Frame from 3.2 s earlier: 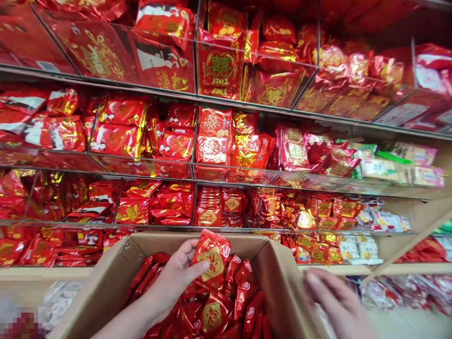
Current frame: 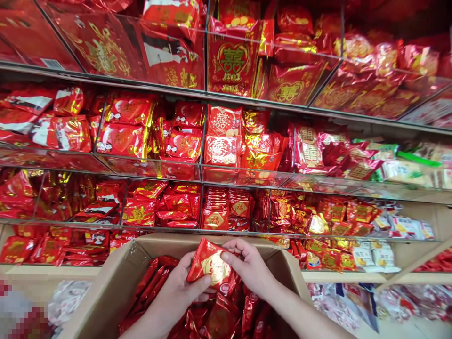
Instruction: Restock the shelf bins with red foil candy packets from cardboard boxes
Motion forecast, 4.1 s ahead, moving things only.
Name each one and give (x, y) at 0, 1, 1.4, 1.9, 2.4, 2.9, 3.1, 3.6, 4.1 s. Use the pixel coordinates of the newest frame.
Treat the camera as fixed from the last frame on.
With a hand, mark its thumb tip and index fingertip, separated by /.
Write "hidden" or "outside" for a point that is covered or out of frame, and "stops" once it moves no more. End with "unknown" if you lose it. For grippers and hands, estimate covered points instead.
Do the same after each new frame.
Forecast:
red foil candy packet with gold emblem: (213, 266) (220, 257) (238, 208) (236, 207) (235, 207) (241, 211) stops
red foil candy packet with gold emblem: hidden hidden hidden hidden hidden hidden (205, 292) (208, 275) (216, 280)
left hand: (211, 265)/(204, 254) (196, 252)/(201, 252) (201, 267)/(205, 266) (200, 300)/(209, 292) (193, 333)/(201, 335) (196, 313)/(201, 324) (198, 279)/(200, 285) (206, 269)/(202, 263) (210, 285)/(210, 273)
right hand: (220, 256)/(222, 251) (230, 249)/(234, 242) (247, 208)/(246, 198) (245, 203)/(242, 203) (242, 211)/(238, 208) outside/(217, 319) (211, 305)/(214, 299) (214, 280)/(215, 273) (220, 282)/(221, 269)

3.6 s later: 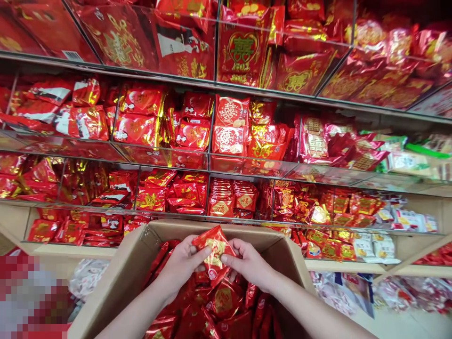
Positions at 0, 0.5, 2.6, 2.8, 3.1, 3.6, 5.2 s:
red foil candy packet with gold emblem: (215, 252) (222, 257) (241, 202) (241, 203) (245, 204) (245, 204) hidden
red foil candy packet with gold emblem: hidden hidden hidden hidden (217, 251) (221, 261) (240, 203)
left hand: (213, 248)/(209, 244) (216, 262)/(216, 252) unknown
right hand: (220, 258)/(221, 253) (226, 260)/(226, 250) (252, 202)/(249, 188) (250, 200)/(247, 189) (225, 230)/(224, 215) (222, 250)/(225, 229) (246, 201)/(240, 195)

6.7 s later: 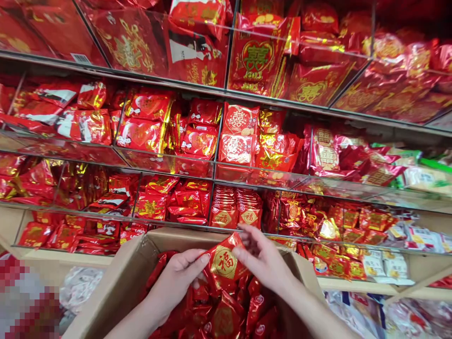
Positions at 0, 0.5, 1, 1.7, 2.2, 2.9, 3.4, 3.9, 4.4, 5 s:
red foil candy packet with gold emblem: (225, 262) (225, 265) (227, 213) (221, 217) (218, 216) (218, 217) (225, 219) stops
red foil candy packet with gold emblem: hidden hidden hidden hidden hidden hidden hidden (212, 267) (219, 263) (255, 211)
left hand: (212, 255)/(216, 261) (222, 281)/(220, 268) (216, 282)/(217, 283) (214, 314)/(221, 305) (208, 336)/(218, 323) (196, 335)/(210, 314) (196, 322)/(200, 325) (206, 251)/(204, 251) (211, 271)/(212, 260) (194, 253)/(198, 248)
right hand: (235, 246)/(237, 227) (230, 272)/(233, 253) (234, 214)/(237, 205) (227, 220)/(230, 210) (223, 222)/(225, 214) (223, 209)/(230, 210) (206, 293)/(212, 288) (215, 267)/(212, 264) (218, 268)/(221, 242) (259, 210)/(263, 199)

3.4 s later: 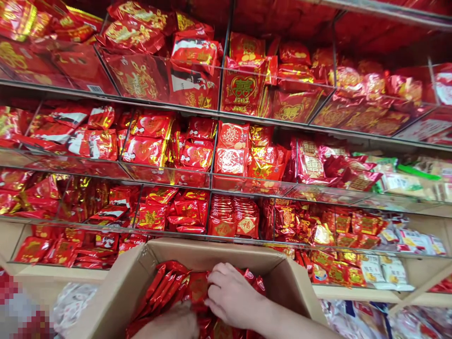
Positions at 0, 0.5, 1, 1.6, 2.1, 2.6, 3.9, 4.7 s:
red foil candy packet with gold emblem: hidden (209, 273) (216, 270) (250, 218) (246, 223) (245, 225) stops
red foil candy packet with gold emblem: hidden hidden hidden hidden hidden hidden (209, 260) (216, 272)
left hand: (194, 335)/(199, 337) (204, 258)/(202, 259) (209, 278)/(210, 268) (193, 262)/(197, 257) (180, 280)/(183, 269) (169, 326)/(185, 292) (198, 250)/(210, 249) (217, 276)/(211, 262)
right hand: (205, 302)/(210, 297) (213, 274)/(210, 272) (216, 275)/(219, 249) (254, 217)/(258, 206) (254, 223)/(252, 216) (252, 224)/(250, 219) (225, 270)/(221, 266) (227, 257)/(229, 263)

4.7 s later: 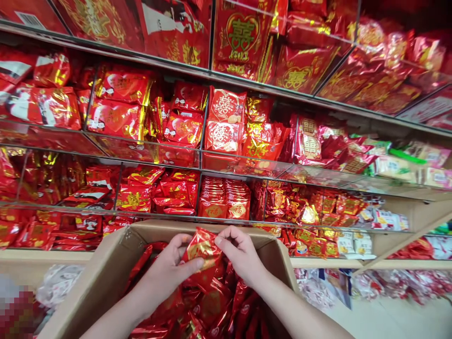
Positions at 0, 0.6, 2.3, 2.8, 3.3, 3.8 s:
red foil candy packet with gold emblem: (203, 254) (256, 207) (237, 211) (237, 211) (237, 211) hidden
red foil candy packet with gold emblem: hidden hidden hidden (200, 272) (200, 257) (237, 205)
right hand: (215, 239)/(218, 245) (258, 206)/(258, 200) (207, 313)/(206, 311) (204, 261)/(201, 253) (208, 252)/(207, 242) (244, 203)/(240, 197)

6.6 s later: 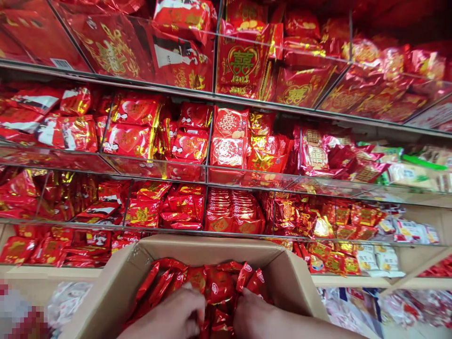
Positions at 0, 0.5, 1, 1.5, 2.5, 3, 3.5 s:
left hand: (194, 329)/(200, 332) (200, 257)/(194, 265) (190, 252)/(199, 236) (202, 263)/(204, 253) (212, 287)/(215, 286) (216, 330)/(227, 323) (210, 338)/(222, 327)
right hand: (235, 337)/outside (221, 269)/(212, 258) (231, 276)/(213, 267) (224, 262)/(232, 266) unknown

